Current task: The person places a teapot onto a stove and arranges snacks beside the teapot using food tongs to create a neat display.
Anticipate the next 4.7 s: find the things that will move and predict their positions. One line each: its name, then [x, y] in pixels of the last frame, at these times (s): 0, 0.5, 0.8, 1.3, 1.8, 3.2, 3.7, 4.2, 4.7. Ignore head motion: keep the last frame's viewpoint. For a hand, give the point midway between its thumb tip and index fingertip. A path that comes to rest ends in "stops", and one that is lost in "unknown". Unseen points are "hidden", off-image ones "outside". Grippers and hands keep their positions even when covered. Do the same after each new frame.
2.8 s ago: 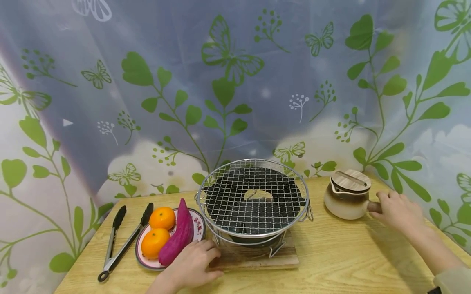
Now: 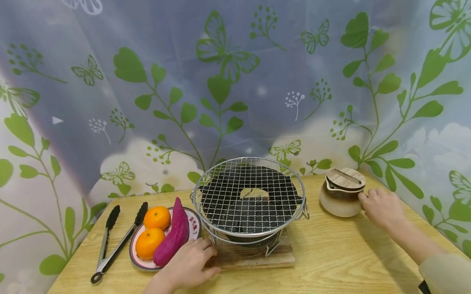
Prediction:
ceramic teapot with wooden lid and side handle: [341, 194] [341, 194] [342, 194] [342, 194] [342, 193] [343, 187] [343, 180] [342, 173] [340, 164]
right hand: [357, 201] [358, 200] [359, 200] [360, 202] [361, 201] [365, 196] [368, 188] [369, 181] [367, 172]

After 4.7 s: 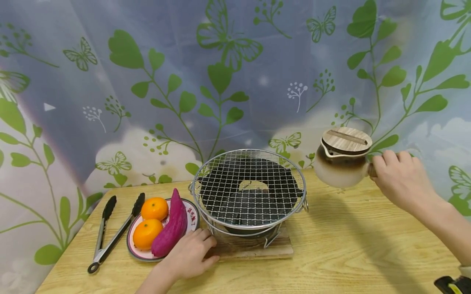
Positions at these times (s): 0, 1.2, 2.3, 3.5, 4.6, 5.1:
ceramic teapot with wooden lid and side handle: [342, 158] [333, 148] [323, 144] [310, 145] [298, 148] [290, 150]
right hand: [370, 167] [365, 156] [355, 156] [342, 155] [327, 153] [321, 154]

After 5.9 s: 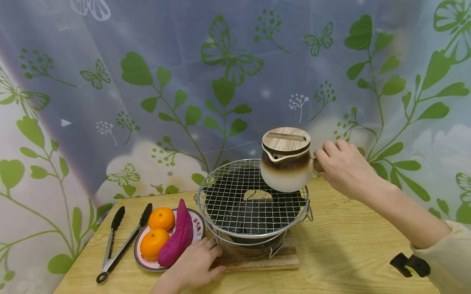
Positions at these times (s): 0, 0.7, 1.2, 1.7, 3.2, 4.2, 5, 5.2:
right hand: [318, 163] [317, 164] [313, 165] [313, 166] [307, 169] [296, 181] [305, 218] [309, 228]

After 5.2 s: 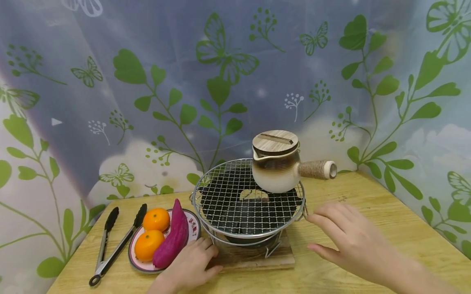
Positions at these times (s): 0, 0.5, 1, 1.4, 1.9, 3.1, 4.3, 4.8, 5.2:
metal tongs with black tips: [116, 243] [116, 243] [116, 243] [116, 243] [116, 243] [116, 243] [116, 243] [116, 243] [121, 232]
left hand: [220, 255] [219, 253] [205, 244] [189, 231] [159, 214] [122, 216] [126, 231] stops
right hand: [304, 228] [290, 252] [283, 260] [279, 265] [277, 267] stops

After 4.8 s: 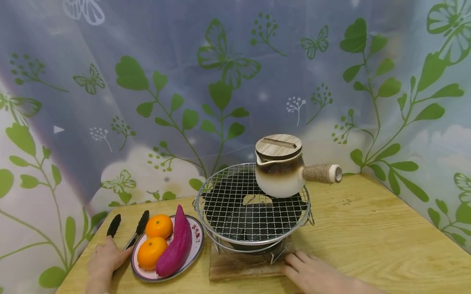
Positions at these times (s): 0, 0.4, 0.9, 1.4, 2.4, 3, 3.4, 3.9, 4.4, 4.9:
metal tongs with black tips: [124, 243] [125, 241] [126, 240] [118, 246] [111, 249] [109, 250] [110, 247] [111, 244] [111, 246] [120, 248]
left hand: [129, 237] [131, 237] [130, 239] [125, 244] [121, 243] [121, 242] [122, 241] [121, 235] [122, 234] [132, 237]

